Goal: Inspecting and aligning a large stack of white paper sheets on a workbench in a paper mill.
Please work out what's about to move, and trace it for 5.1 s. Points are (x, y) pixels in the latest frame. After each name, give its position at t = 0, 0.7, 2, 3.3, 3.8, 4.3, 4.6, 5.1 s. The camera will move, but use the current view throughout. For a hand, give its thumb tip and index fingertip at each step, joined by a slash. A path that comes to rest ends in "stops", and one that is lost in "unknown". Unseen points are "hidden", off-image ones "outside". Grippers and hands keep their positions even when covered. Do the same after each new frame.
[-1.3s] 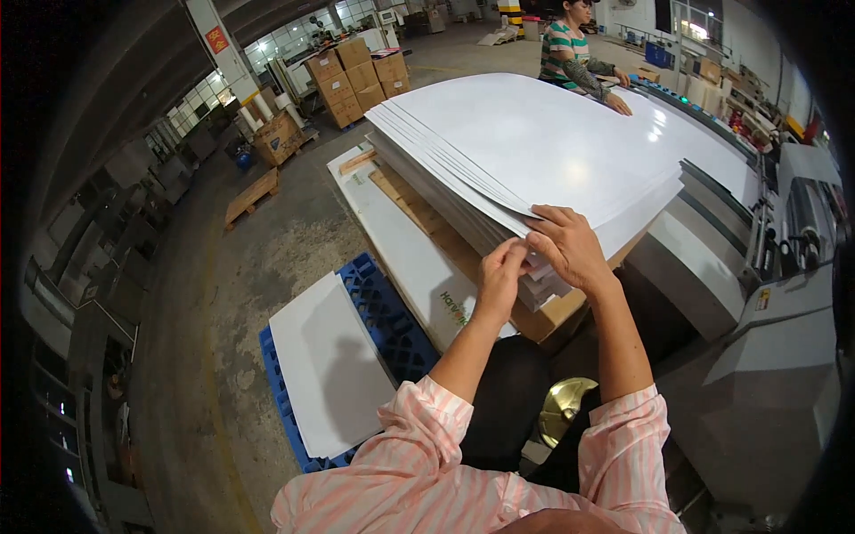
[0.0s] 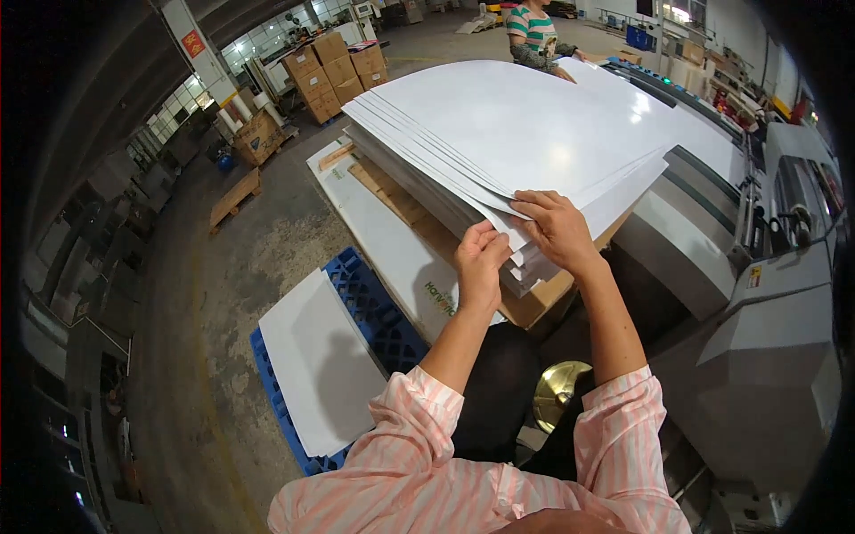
bunch of large white paper sheets: (505, 131) (528, 115) (510, 131) stops
left hand: (504, 237)/(495, 221) (510, 265)/(508, 242) (482, 215)/(487, 215) (508, 233)/(513, 244) stops
right hand: (523, 220)/(518, 205) (559, 164)/(542, 178) (524, 229)/(523, 214) (520, 223)/(516, 213) (528, 205)/(529, 206) (521, 212)/(517, 208) (532, 208)/(532, 200) (534, 212)/(539, 202)

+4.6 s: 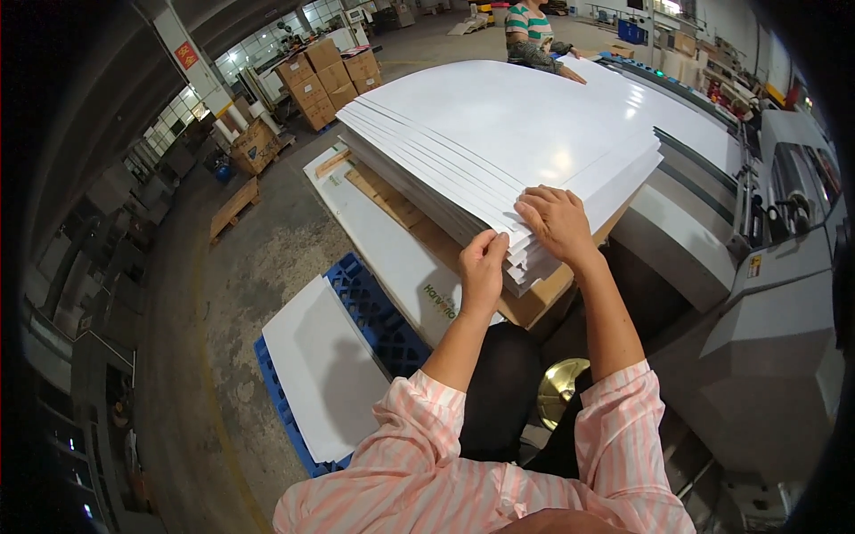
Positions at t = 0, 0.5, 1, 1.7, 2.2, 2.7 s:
bunch of large white paper sheets: (497, 131) (497, 132) (528, 139) (531, 136) stops
left hand: (504, 237)/(509, 243) (498, 235)/(504, 243) (477, 220)/(483, 221) (477, 204)/(484, 211) (476, 204)/(481, 209) (471, 201)/(476, 206)
right hand: (523, 208)/(523, 200) (525, 212)/(531, 202) (560, 291)/(567, 279) (513, 344)/(520, 329) (514, 348)/(522, 331) (515, 355)/(521, 339)

